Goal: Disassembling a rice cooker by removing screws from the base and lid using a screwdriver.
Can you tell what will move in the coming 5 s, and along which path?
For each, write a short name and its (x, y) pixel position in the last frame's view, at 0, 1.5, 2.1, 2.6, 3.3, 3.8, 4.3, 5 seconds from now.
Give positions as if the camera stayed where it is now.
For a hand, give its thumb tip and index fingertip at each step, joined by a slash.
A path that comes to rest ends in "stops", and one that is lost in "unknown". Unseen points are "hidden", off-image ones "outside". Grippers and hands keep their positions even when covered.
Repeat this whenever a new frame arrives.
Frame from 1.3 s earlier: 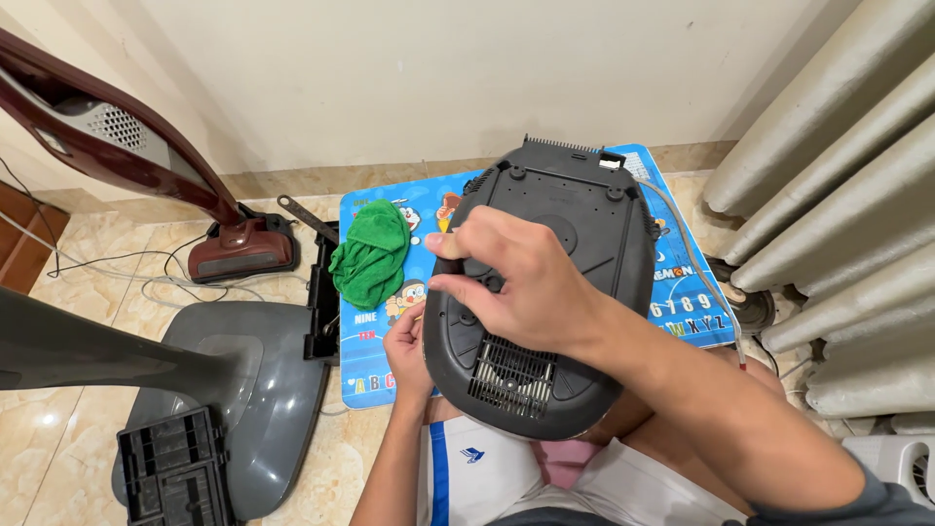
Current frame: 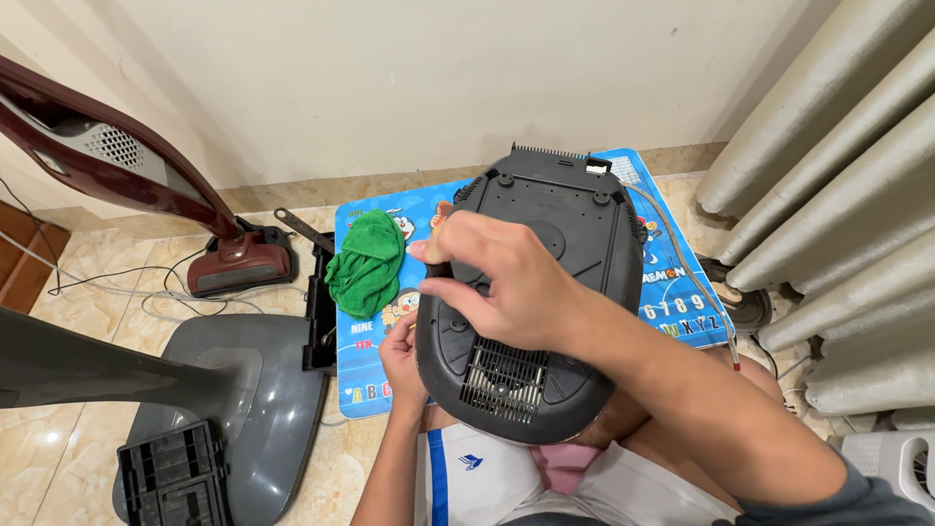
right hand: (417, 281)/(428, 264) (425, 280)/(432, 266) (426, 283)/(437, 263) (424, 271)/(447, 270) (430, 279)/(454, 279) (430, 280)/(454, 280) (434, 277)/(456, 273) (436, 266)/(454, 273)

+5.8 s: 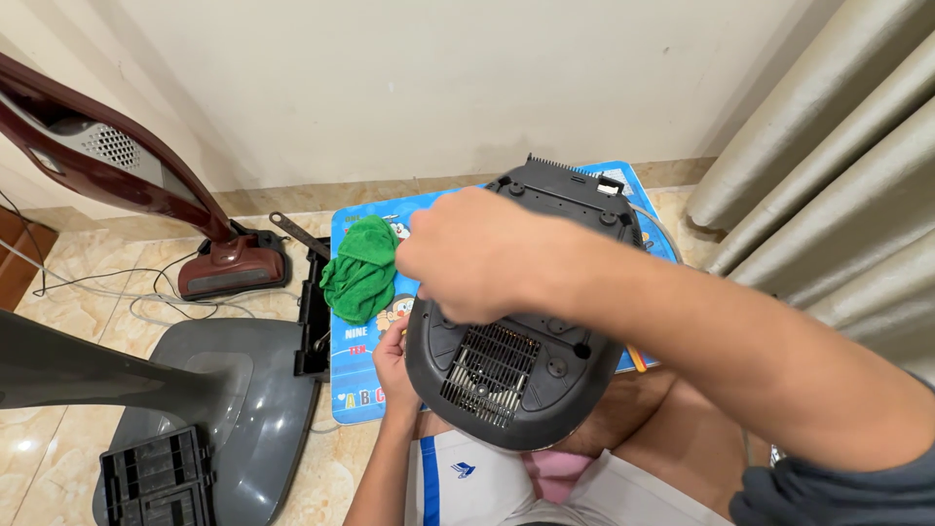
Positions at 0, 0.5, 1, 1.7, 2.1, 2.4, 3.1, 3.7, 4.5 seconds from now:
silver and black rice cooker: (522, 302) (524, 301) (525, 295) (518, 303) (526, 305) (533, 317) (530, 297) (521, 263) (502, 263)
black-handled screwdriver: hidden (768, 358) (659, 316) (691, 300) hidden hidden hidden hidden (654, 280)
left hand: (415, 325)/(421, 315) (427, 335)/(430, 316) (429, 337)/(426, 313) (415, 366)/(405, 342) (466, 431)/(422, 384) (450, 419)/(436, 417) (425, 414)/(432, 392) (411, 373)/(419, 406) (380, 365)/(426, 389)
right hand: (440, 277)/(452, 280) (732, 310)/(741, 334) (650, 313)/(649, 315) (651, 289)/(662, 258) (656, 224)/(624, 184) (655, 217)/(622, 195) (575, 135)/(593, 178) (576, 154)/(582, 170) (637, 262)/(627, 263)

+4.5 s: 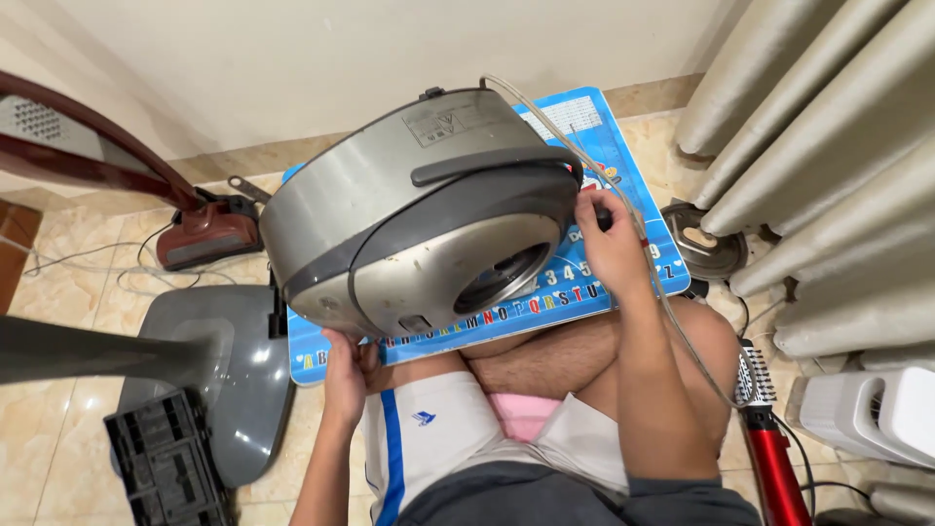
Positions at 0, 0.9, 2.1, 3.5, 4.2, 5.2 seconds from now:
silver and black rice cooker: (424, 216) (430, 231) (430, 231) (430, 231) (430, 231) (438, 271)
black-handled screwdriver: (603, 221) (533, 362) (486, 407) (510, 374) (600, 286) (618, 275)
left hand: (317, 331)/(374, 351) (430, 351)/(449, 344) (462, 375)/(468, 350) (471, 369)/(479, 361) (346, 358)/(361, 352) (288, 326)/(306, 332)
right hand: (583, 201)/(575, 204) (502, 359)/(506, 367) (490, 406)/(484, 401) (492, 368)/(489, 367) (568, 272)/(571, 260) (573, 252)/(598, 288)

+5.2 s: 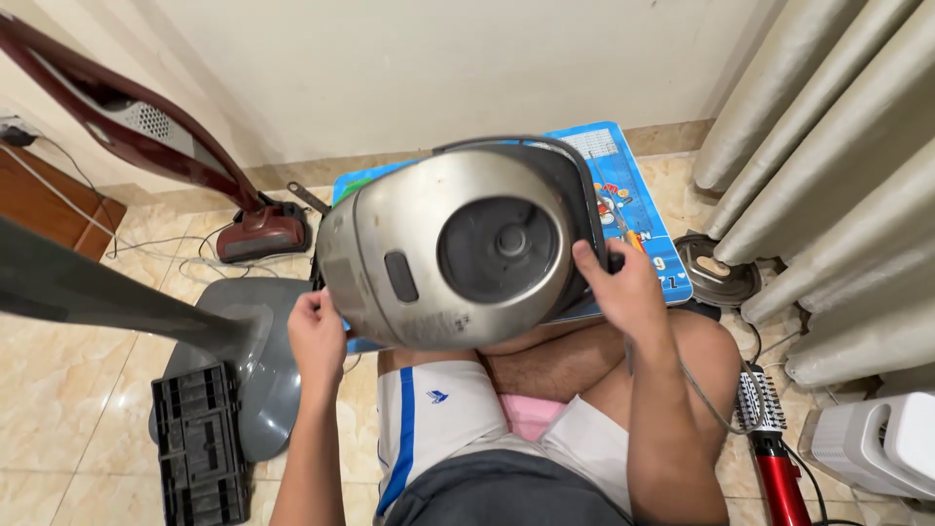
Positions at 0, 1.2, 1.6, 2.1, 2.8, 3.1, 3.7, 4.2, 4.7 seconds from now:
silver and black rice cooker: (456, 244) (472, 207) (470, 217) stops
black-handled screwdriver: (615, 263) (615, 227) (698, 193) (648, 151) (567, 90) (549, 94) (553, 93) (547, 96) (541, 94)
left hand: (322, 290)/(336, 299) (333, 212)/(341, 222) (464, 155)/(465, 155) (515, 158)/(514, 157) (504, 162)/(510, 159) (504, 165)/(511, 162) stops
right hand: (575, 239)/(598, 277) (571, 211)/(590, 221) (661, 159)/(675, 166) (681, 103)/(679, 84) (598, 36)/(597, 35) (566, 47)/(566, 41) (570, 50)/(570, 45) (561, 52)/(561, 47) (552, 51)/(552, 45)

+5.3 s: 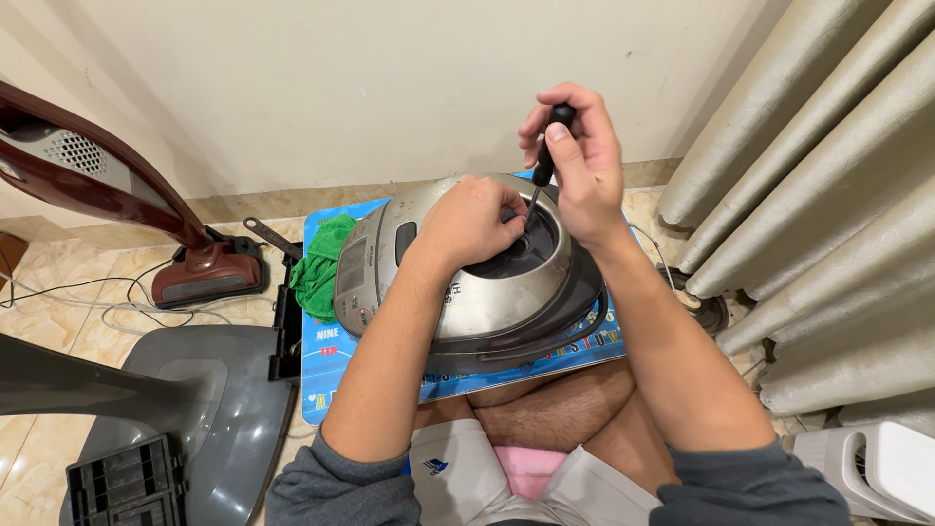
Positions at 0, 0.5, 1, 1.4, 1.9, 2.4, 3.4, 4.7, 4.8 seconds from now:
right hand: (552, 133)/(543, 98) (548, 160)/(560, 116) (541, 161)/(549, 124) (536, 160)/(550, 124) (533, 159)/(553, 125) (538, 149)/(553, 125) (525, 155)/(536, 125) (531, 150)/(555, 135) (528, 152)/(550, 138)

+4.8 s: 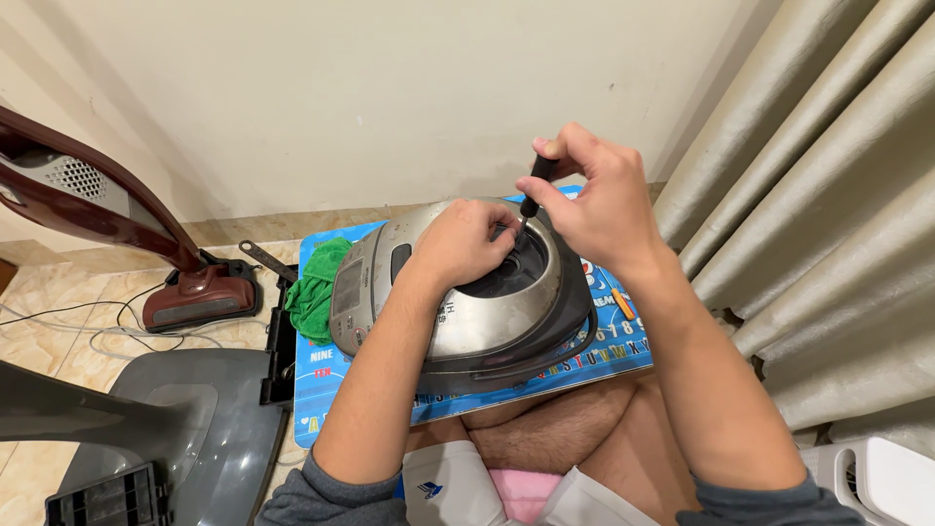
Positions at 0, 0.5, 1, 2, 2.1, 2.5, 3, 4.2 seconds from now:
black-handled screwdriver: (533, 197) (530, 199) (538, 194) (531, 204) (533, 199) (544, 215) (507, 263) (570, 237)
left hand: (508, 239)/(510, 240) (509, 239)/(510, 239) (471, 200)/(490, 188) (504, 200)/(547, 151) (501, 202)/(550, 151) (495, 196)/(511, 154) (493, 199)/(500, 173) (500, 275)/(509, 261)
right hand: (522, 176)/(542, 163) (519, 177)/(537, 162) (528, 171)/(556, 148) (520, 206)/(517, 204) (522, 206)/(521, 201) (531, 227)/(529, 221) (513, 280)/(503, 271) (610, 208)/(593, 190)

